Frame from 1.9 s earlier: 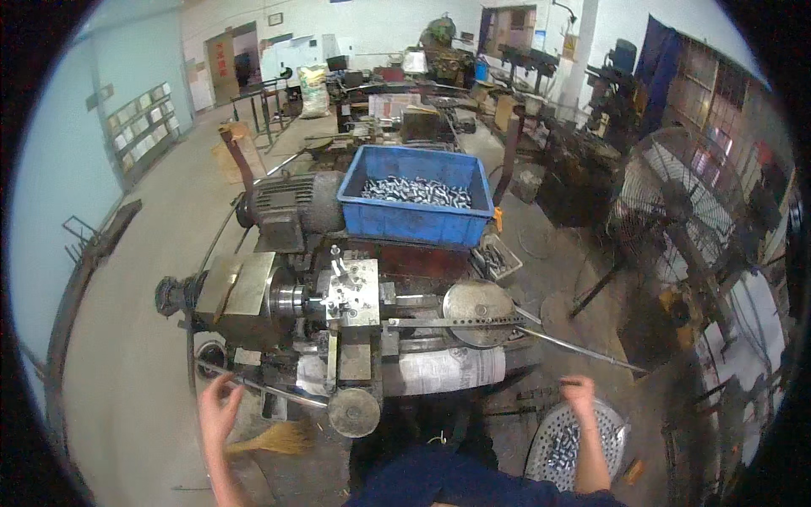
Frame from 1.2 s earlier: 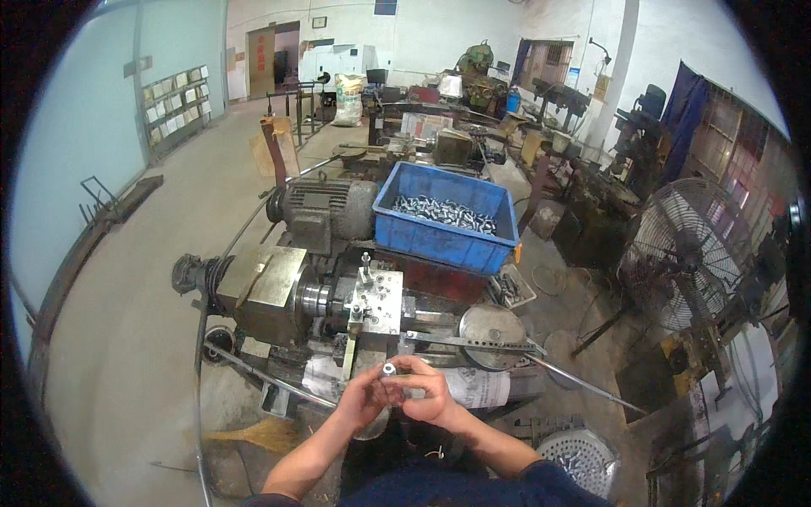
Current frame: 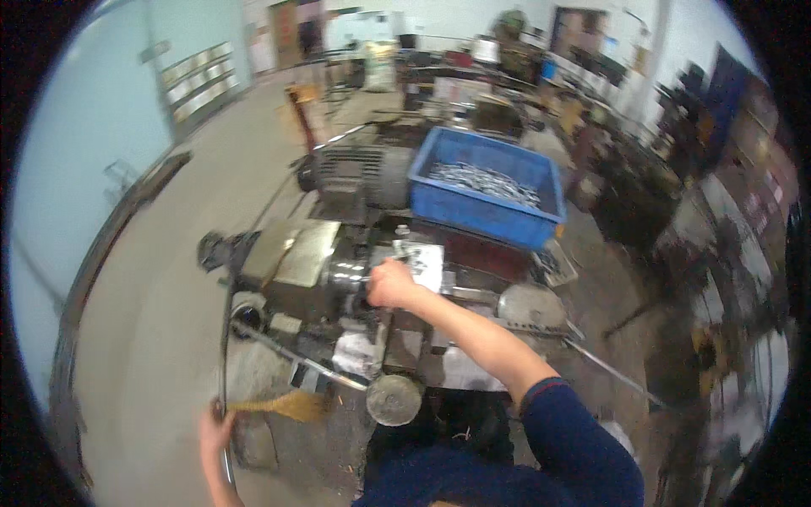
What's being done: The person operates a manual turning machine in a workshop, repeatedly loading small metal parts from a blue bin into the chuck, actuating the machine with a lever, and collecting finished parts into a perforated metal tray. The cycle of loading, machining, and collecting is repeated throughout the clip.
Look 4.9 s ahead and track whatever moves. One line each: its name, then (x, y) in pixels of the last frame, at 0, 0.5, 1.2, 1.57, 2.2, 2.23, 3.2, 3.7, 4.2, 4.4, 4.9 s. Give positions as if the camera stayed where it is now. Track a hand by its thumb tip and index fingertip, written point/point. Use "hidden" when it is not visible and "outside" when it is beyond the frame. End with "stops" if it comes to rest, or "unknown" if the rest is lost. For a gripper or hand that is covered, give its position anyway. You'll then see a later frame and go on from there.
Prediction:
long bent steel chuck lever: (223, 374) (201, 328) (194, 383) (194, 383) (194, 383) (194, 383) (194, 383) (194, 383) (194, 383) (194, 383) (197, 338)
steel feed lever with large disc: (615, 373) (615, 373) (615, 373) (606, 365) (557, 412) (554, 413) (615, 365) stops
left hand: (228, 416)/(216, 403) (180, 394)/(178, 394) (294, 375)/(290, 368) (278, 377)/(271, 370) (271, 338)/(273, 346) (272, 337)/(274, 346) (273, 342)/(280, 352) (303, 376)/(292, 379) (289, 383)/(280, 378) (229, 359)/(224, 350) (193, 389)/(184, 400)
right hand: (375, 295)/(378, 289) (371, 301)/(372, 295) (516, 352)/(515, 335) (603, 380)/(610, 361) (558, 457)/(559, 454) (553, 459)/(554, 457) (608, 372)/(624, 354) (546, 418)/(550, 404) (511, 345)/(508, 326) (416, 309)/(408, 291) (357, 303)/(356, 291)

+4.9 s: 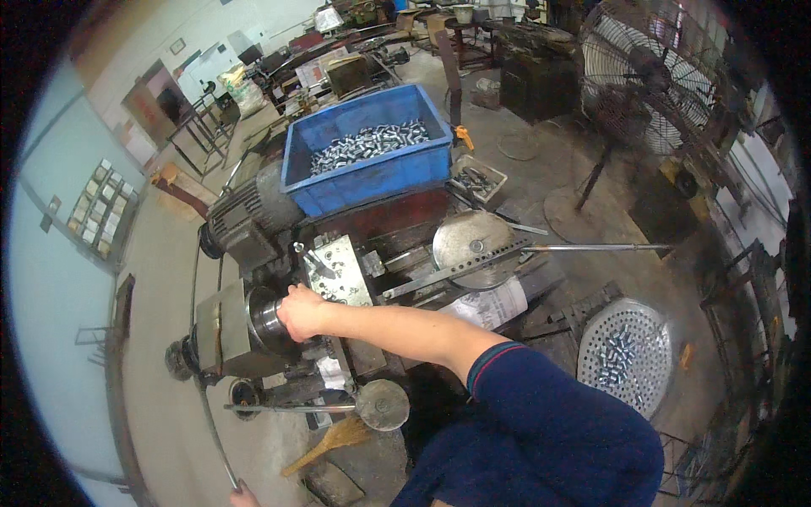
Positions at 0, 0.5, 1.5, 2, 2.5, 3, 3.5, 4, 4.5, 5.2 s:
long bent steel chuck lever: (215, 437) (237, 438) (227, 423) (222, 415) (226, 432) (226, 432) (226, 432) (253, 452) (205, 428) (234, 478)
small shiny metal part: hidden hidden hidden hidden (413, 367) (389, 379) (301, 322) hidden hidden (299, 308)
left hand: (242, 480)/(243, 492) (275, 481)/(269, 486) (246, 452)/(248, 446) (244, 451)/(252, 454) (364, 362)/(377, 364) (388, 378)/(388, 385) (263, 433)/(254, 426) (285, 485)/(277, 489) (218, 480)/(211, 478) (302, 423)/(293, 420)
right hand: (304, 334)/(299, 323) (315, 306)/(314, 296) (656, 357)/(659, 360) (617, 328)/(618, 327) (443, 389)/(424, 376) (416, 400)/(404, 389) (331, 334)/(326, 326) (314, 319)/(314, 309) (313, 326)/(311, 317) (549, 270)/(544, 247)

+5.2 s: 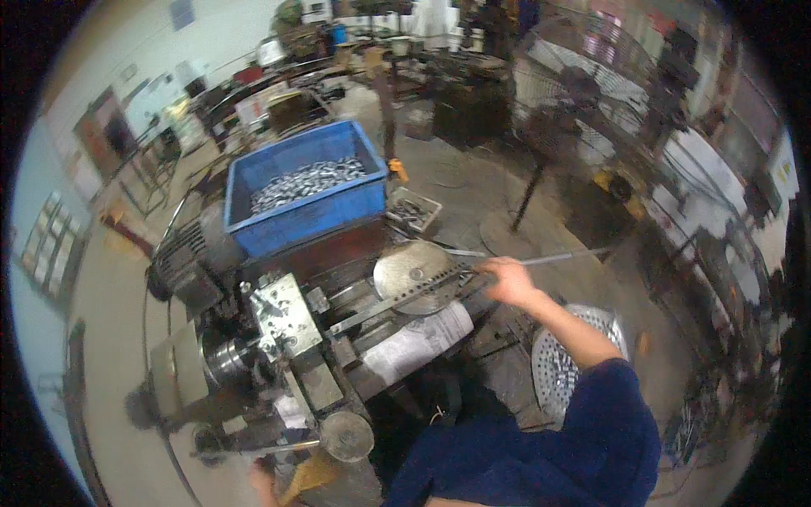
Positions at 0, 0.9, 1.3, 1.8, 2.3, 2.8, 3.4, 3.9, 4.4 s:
long bent steel chuck lever: (177, 469) (177, 469) (177, 469) (177, 469) (177, 469) (177, 469) outside (203, 506) (224, 494)
steel feed lever with large disc: (551, 259) (499, 338) (500, 337) (543, 264) stops
left hand: (270, 463)/(261, 461) (231, 440)/(242, 448) (232, 442)/(242, 447) (246, 454)/(255, 456) (286, 449)/(285, 457) (287, 465)/(280, 466) outside outside outside
right hand: (494, 289)/(488, 269) (534, 379)/(533, 380) (536, 378)/(535, 373) (535, 276)/(537, 249) (498, 357)/(492, 344) (440, 311)/(428, 299) (269, 357)/(264, 347) (265, 364)/(262, 353) (269, 347)/(268, 337)

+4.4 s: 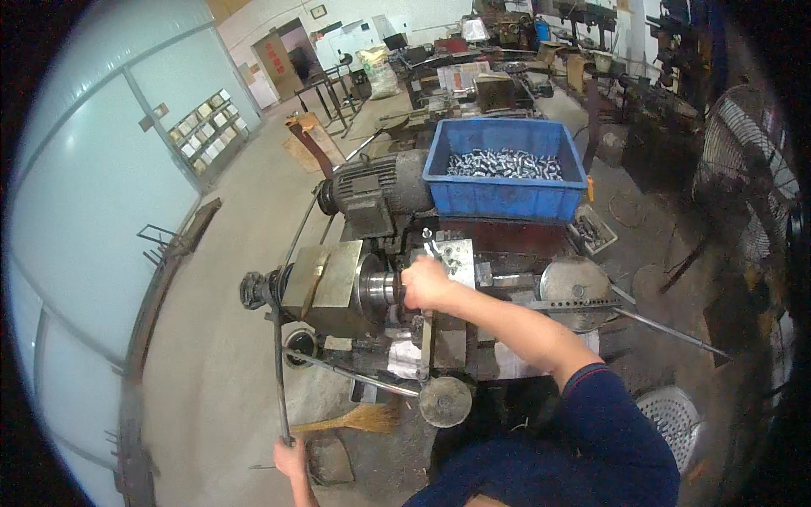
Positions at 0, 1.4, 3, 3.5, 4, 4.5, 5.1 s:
long bent steel chuck lever: (281, 395) (282, 347) (282, 347) (286, 420) (247, 400) (254, 410) (254, 410)
small shiny metal part: hidden hidden (436, 350) (425, 328) (414, 307) (404, 287) (404, 287)
left hand: (297, 435)/(286, 441) (390, 361)/(384, 358) (425, 362)/(422, 361) (299, 449)/(285, 446) (240, 429)/(237, 427) (337, 399)/(329, 393) (324, 380)/(321, 379)
right hand: (417, 294)/(419, 285) (645, 429)/(651, 424) (449, 367)/(433, 363) (408, 294)/(408, 290) (413, 293)/(413, 290) (490, 295)/(481, 280) (669, 349)/(677, 339)

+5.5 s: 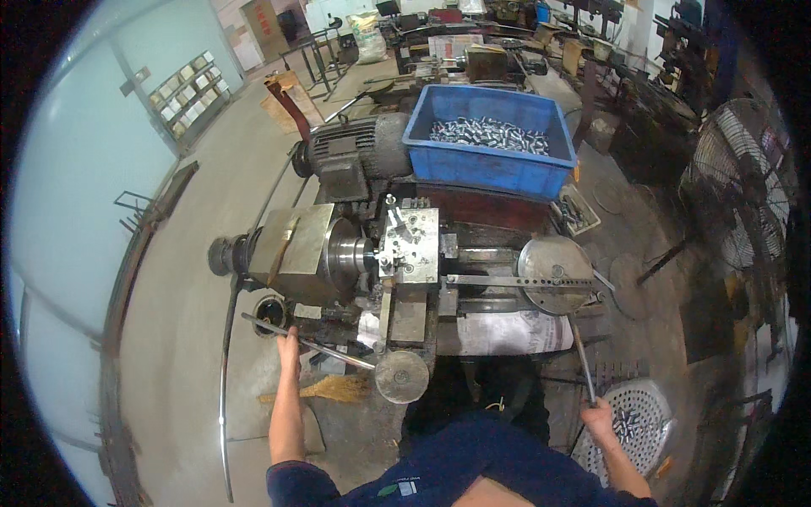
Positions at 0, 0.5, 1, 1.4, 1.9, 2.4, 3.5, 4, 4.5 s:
long bent steel chuck lever: (224, 380) (224, 380) (224, 380) (224, 380) (224, 380) (226, 382) (242, 388) (249, 373) (248, 403)
steel feed lever with large disc: (584, 365) (575, 364) (656, 314) stops
left hand: (294, 324)/(299, 328) (290, 327)/(295, 332) (297, 326)/(306, 336) (328, 360)/(315, 361) (332, 366)/(322, 364) (226, 378)/(218, 372) (249, 396)/(242, 398) (264, 400)/(254, 402) (351, 338)/(348, 323)
right hand: (583, 412)/(585, 406) (572, 415)/(575, 405) (643, 316)/(654, 295) (581, 372)/(586, 353) (576, 340)/(576, 323) (407, 255)/(391, 235) (380, 266)/(382, 260) (430, 201)/(427, 187) (598, 291)/(596, 270)

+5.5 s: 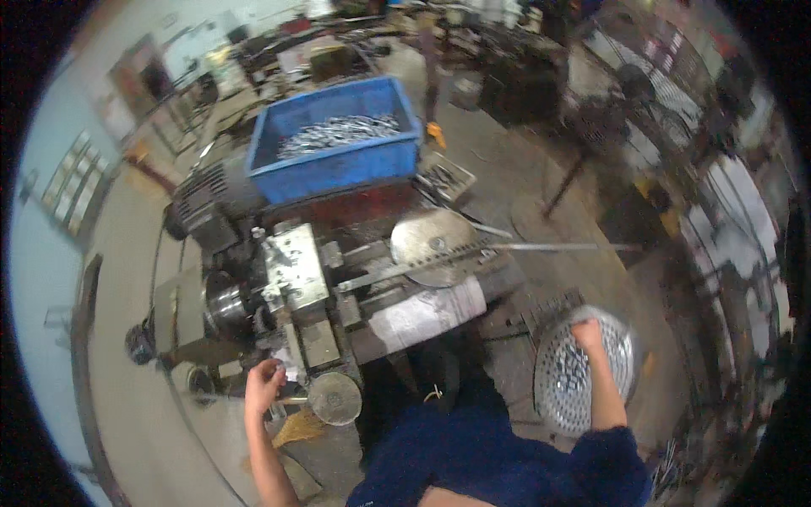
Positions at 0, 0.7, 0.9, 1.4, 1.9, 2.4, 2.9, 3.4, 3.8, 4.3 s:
long bent steel chuck lever: (194, 437) (194, 437) (194, 437) (194, 437) (217, 472) (186, 462) (192, 465) stops
steel feed lever with large disc: (561, 247) (561, 247) (561, 247) (561, 247) (561, 247) (561, 247) (561, 247) (569, 247) (525, 314) (497, 327)
small shiny metal part: hidden (332, 362) (323, 359) (257, 314) (257, 307) (256, 301) stops
left hand: (281, 370)/(279, 366) (334, 356)/(343, 367) (327, 356)/(337, 368) (250, 401)/(240, 384) (249, 488)/(243, 492) (197, 489)/(193, 488) (276, 416)/(267, 412) (240, 413)/(235, 410) (221, 392)/(228, 395) (221, 391)/(230, 395)
right hand: (570, 332)/(574, 328) (365, 380)/(342, 371) (361, 375)/(336, 367) (292, 328)/(278, 322) (273, 304)/(264, 299) (276, 303)/(268, 297) (408, 274)/(392, 254) (572, 264)/(576, 243) (547, 353)/(552, 346) (520, 377)/(518, 373)

